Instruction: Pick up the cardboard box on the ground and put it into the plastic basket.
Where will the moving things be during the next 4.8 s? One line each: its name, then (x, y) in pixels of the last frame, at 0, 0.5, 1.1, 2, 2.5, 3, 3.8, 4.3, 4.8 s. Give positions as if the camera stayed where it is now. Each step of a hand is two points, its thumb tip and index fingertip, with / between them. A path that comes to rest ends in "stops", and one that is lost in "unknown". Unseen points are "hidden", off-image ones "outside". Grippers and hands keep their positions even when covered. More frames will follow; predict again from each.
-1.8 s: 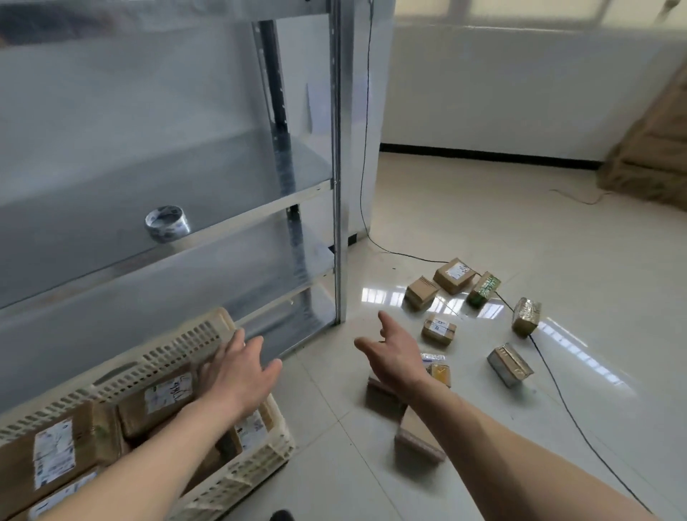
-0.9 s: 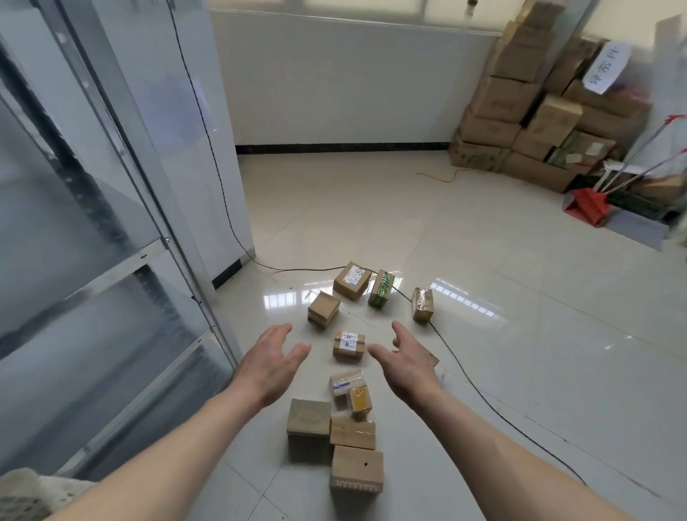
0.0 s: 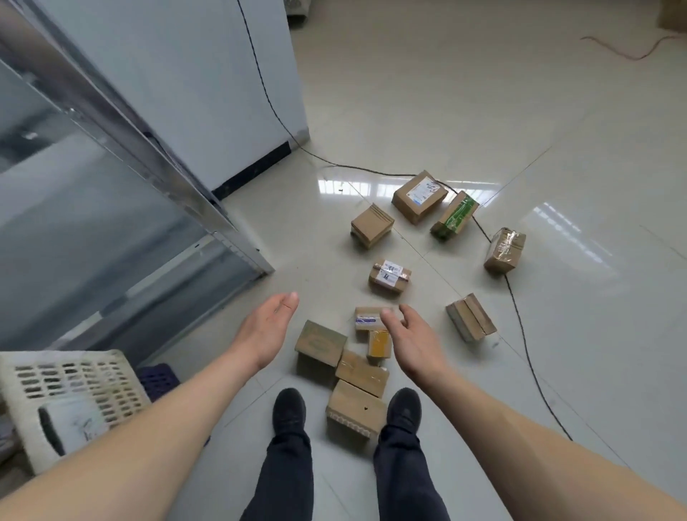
green-edged cardboard box: (321, 345) (321, 345) (320, 340) (319, 327) (315, 337) (283, 324) (8, 436) outside outside
left hand: (295, 292)/(290, 290) (301, 308)/(300, 313) (302, 308)/(304, 321) (283, 310)/(288, 327) (285, 309)/(301, 320) (215, 288)/(248, 299) outside unknown
right hand: (383, 305)/(399, 300) (345, 321)/(351, 322) (338, 319)/(346, 323) (341, 313)/(335, 325) (330, 308)/(324, 324) (297, 283)/(293, 307) outside/(5, 406) unknown

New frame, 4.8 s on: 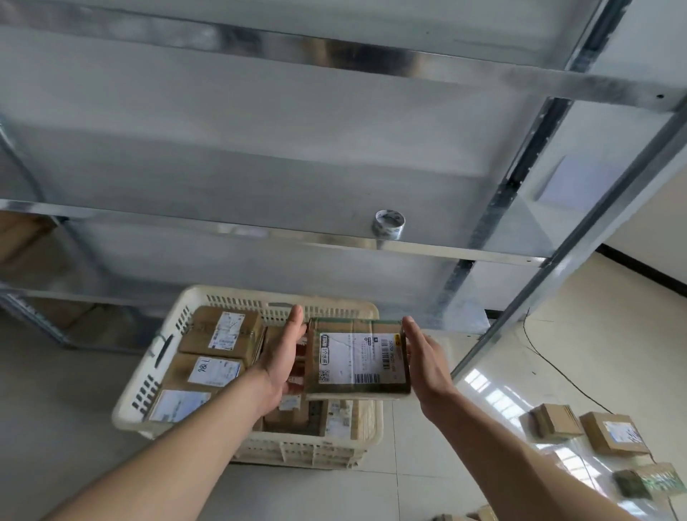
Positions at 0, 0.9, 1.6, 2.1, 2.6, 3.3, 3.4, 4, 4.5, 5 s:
green-edged cardboard box: (357, 358) (299, 334) (285, 371) (281, 365) (282, 324) stops
left hand: (305, 297)/(311, 321) (249, 292)/(264, 311) (253, 331)/(266, 350) (259, 327)/(266, 353) (265, 305)/(272, 318) (265, 303)/(270, 317) (262, 302)/(269, 311) (276, 258)/(281, 273) (298, 247)/(305, 258) (368, 257)/(371, 269)
right hand: (406, 316)/(383, 346) (329, 295)/(316, 307) (307, 331)/(301, 352) (298, 333)/(292, 350) (300, 310)/(296, 319) (297, 306)/(306, 311) (295, 294)/(305, 303) (336, 262)/(331, 268) (366, 250)/(373, 259) (450, 288)/(446, 287)

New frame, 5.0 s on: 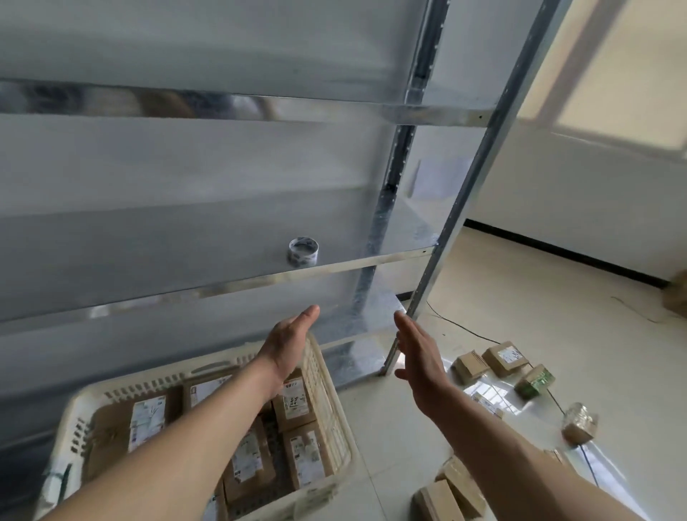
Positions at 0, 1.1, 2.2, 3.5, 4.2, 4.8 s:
left hand: (315, 302)/(315, 309) outside/(657, 363) outside outside (671, 361)/(650, 371) (571, 421)/(561, 427)
right hand: (396, 309)/(388, 306) outside outside outside outside/(680, 389) (587, 455)/(586, 448)

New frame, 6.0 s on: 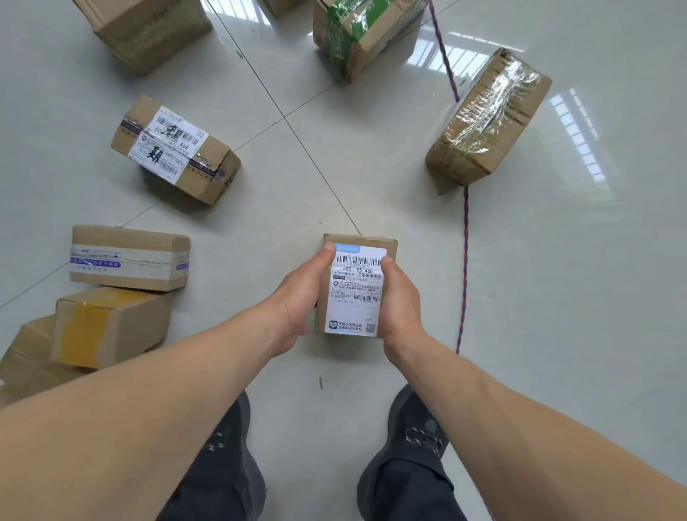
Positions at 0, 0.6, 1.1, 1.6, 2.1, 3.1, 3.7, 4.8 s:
small cardboard box with blue-and-white label: (355, 286) (312, 193) hidden hidden hidden hidden hidden hidden

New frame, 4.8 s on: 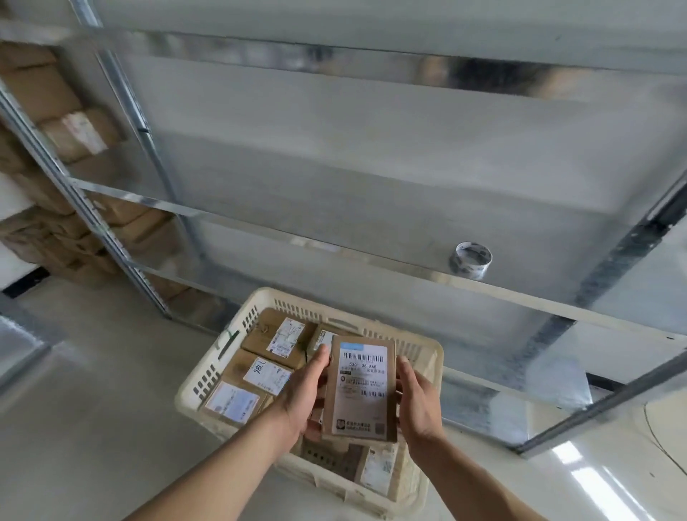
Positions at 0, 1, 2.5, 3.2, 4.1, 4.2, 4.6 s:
small cardboard box with blue-and-white label: (362, 390) (323, 386) (311, 364) (305, 353) hidden hidden hidden
left hand: (331, 342)/(352, 358) (304, 342)/(315, 359) (308, 335)/(320, 345) (341, 262)/(352, 284) (500, 393)/(502, 393) (561, 442)/(545, 435) outside
right hand: (403, 353)/(376, 362) (349, 358)/(340, 382) (344, 336)/(342, 343) (399, 287)/(389, 293) (586, 495)/(562, 471) outside unknown

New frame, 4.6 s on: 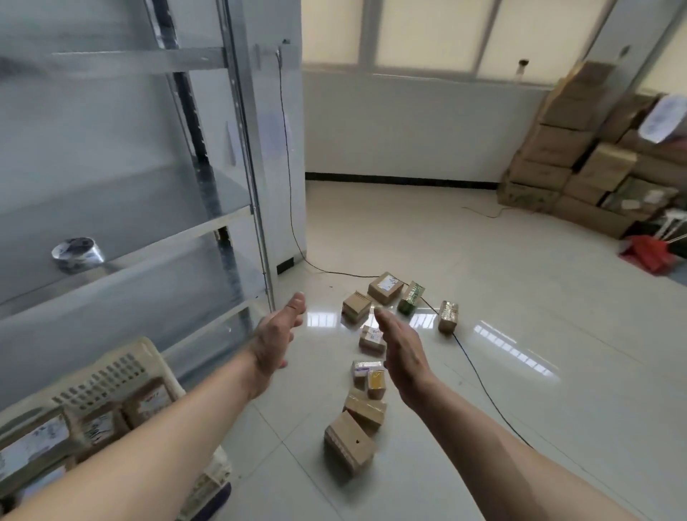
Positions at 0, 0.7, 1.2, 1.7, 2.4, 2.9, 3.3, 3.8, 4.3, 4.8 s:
cardboard box with hole and printed pattern: (350, 443) (350, 443) (350, 443) (350, 443) (350, 440) (354, 439) (352, 444) (352, 447) (355, 432) (359, 372)
left hand: (308, 284)/(308, 300) (407, 272)/(395, 285) (391, 262)/(386, 278) (372, 332)/(372, 347) (353, 398)/(346, 409) (344, 401)/(338, 417) (343, 403)/(334, 422) (341, 413)/(343, 427) (342, 399)/(348, 411) (336, 339)/(345, 350)
right hand: (373, 303)/(362, 303) (468, 295)/(455, 294) (442, 281)/(437, 288) (405, 359)/(403, 367) (376, 427)/(371, 435) (382, 428)/(378, 438) (383, 430)/(374, 443) (368, 454)/(369, 445) (373, 423)/(369, 427) (390, 354)/(383, 368)

